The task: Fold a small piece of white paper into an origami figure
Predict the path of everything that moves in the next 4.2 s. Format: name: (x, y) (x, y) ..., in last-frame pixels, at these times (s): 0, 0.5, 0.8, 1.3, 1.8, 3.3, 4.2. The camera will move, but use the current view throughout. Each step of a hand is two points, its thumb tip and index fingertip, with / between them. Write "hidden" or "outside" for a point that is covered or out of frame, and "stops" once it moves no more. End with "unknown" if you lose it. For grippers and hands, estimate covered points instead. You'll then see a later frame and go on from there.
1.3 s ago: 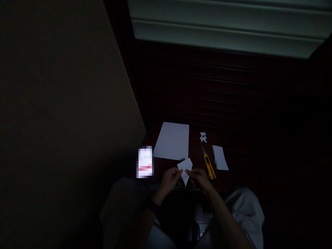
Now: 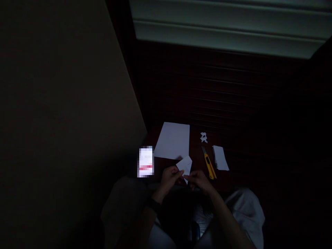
small folded white paper: (185, 167) (184, 166) (184, 165) (183, 165) (179, 162) (185, 171) (185, 171)
right hand: (186, 176)/(188, 182) (186, 177)/(187, 182) (185, 178)/(185, 183) (184, 179)/(186, 184) (190, 172)/(188, 181) (190, 168)/(194, 171) (191, 168)/(195, 171)

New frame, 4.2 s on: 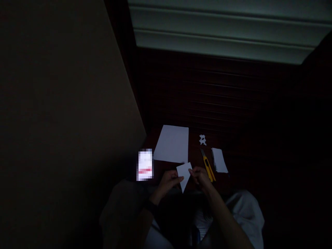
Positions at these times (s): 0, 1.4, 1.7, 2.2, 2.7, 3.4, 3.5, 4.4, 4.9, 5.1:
small folded white paper: (184, 174) (180, 166) (181, 167) (184, 174) (183, 175) (183, 177) (183, 177) (183, 178) (186, 180) (187, 180)
left hand: (183, 177)/(183, 179) (175, 168)/(177, 169) (176, 169)/(178, 169) (180, 173)/(183, 173) (179, 171)/(181, 173) (181, 176)/(179, 164) (181, 176)/(178, 164) (177, 170)/(178, 169) (179, 171)/(180, 175) (179, 172)/(180, 174)
right hand: (191, 171)/(195, 174) (183, 181)/(185, 186) (189, 171)/(191, 168) (190, 171)/(186, 170) (188, 174)/(191, 176) (191, 174)/(189, 166) (191, 173)/(189, 166) (187, 173)/(185, 169) (189, 176)/(187, 173) (191, 176)/(188, 174)

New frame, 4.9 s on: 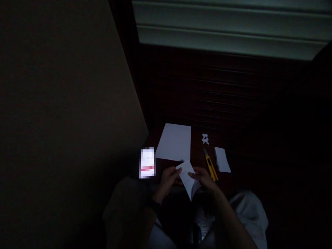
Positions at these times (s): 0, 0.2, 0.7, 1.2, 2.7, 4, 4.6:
small folded white paper: (188, 178) (189, 178) (189, 179) (191, 181) (185, 177) (180, 194) (183, 193)
left hand: (181, 170)/(181, 173) (181, 170)/(182, 173) (181, 168)/(185, 171) (180, 169)/(184, 172) (184, 170)/(182, 171) (186, 188)/(186, 184) (186, 185)/(186, 183)
right hand: (191, 174)/(188, 172) (193, 174)/(190, 172) (192, 175)/(189, 172) (194, 175)/(190, 169) (192, 174)/(187, 171) (194, 195)/(191, 191) (196, 195)/(193, 192)

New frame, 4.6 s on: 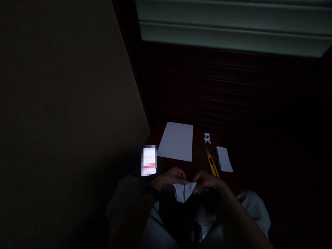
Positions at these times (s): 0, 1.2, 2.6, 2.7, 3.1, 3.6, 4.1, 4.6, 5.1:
small folded white paper: (184, 191) (187, 186) (188, 183) (188, 183) (188, 183) (188, 179) (189, 180) (189, 179) (188, 175)
left hand: (187, 183)/(187, 182) (187, 182)/(189, 178) (187, 180)/(189, 174) (188, 180)/(189, 174) (189, 178)/(188, 175) (188, 173)/(188, 172) (189, 174)/(189, 172) (190, 176)/(190, 172) (187, 170)/(186, 168)
right hand: (196, 194)/(194, 191) (194, 188)/(194, 188) (192, 178)/(193, 180) (192, 178)/(193, 180) (191, 178)/(193, 180) (195, 170)/(194, 169) (195, 169)/(198, 173) (197, 167)/(197, 171) (191, 177)/(191, 176)

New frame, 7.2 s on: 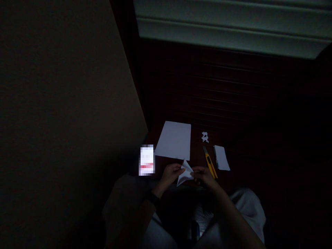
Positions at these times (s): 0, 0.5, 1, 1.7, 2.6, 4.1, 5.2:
right hand: (193, 173)/(191, 170) (192, 173)/(189, 172) (191, 173)/(188, 172) (191, 174)/(189, 174) (193, 169)/(191, 171) (187, 167)/(189, 171) (187, 169)/(188, 175)

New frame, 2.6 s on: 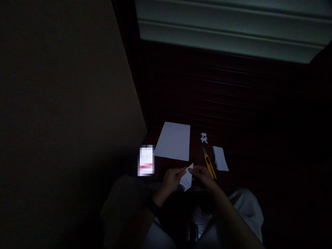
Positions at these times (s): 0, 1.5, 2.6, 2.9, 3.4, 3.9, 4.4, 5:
small folded white paper: (187, 178) (184, 178) (183, 175) (183, 175) (178, 185) (186, 189) (188, 184) (192, 183)
left hand: (186, 172)/(188, 167) (182, 172)/(184, 168) (181, 170)/(182, 165) (180, 169)/(180, 164) (183, 173)/(181, 168) (183, 178)/(182, 176) (182, 179)/(182, 179) (183, 175)/(185, 174)
right hand: (192, 170)/(190, 172) (186, 168)/(188, 172) (186, 170)/(187, 176) (185, 173)/(186, 177) (184, 184)/(186, 185) (186, 177)/(187, 181) (188, 175)/(188, 178) (193, 172)/(193, 176)

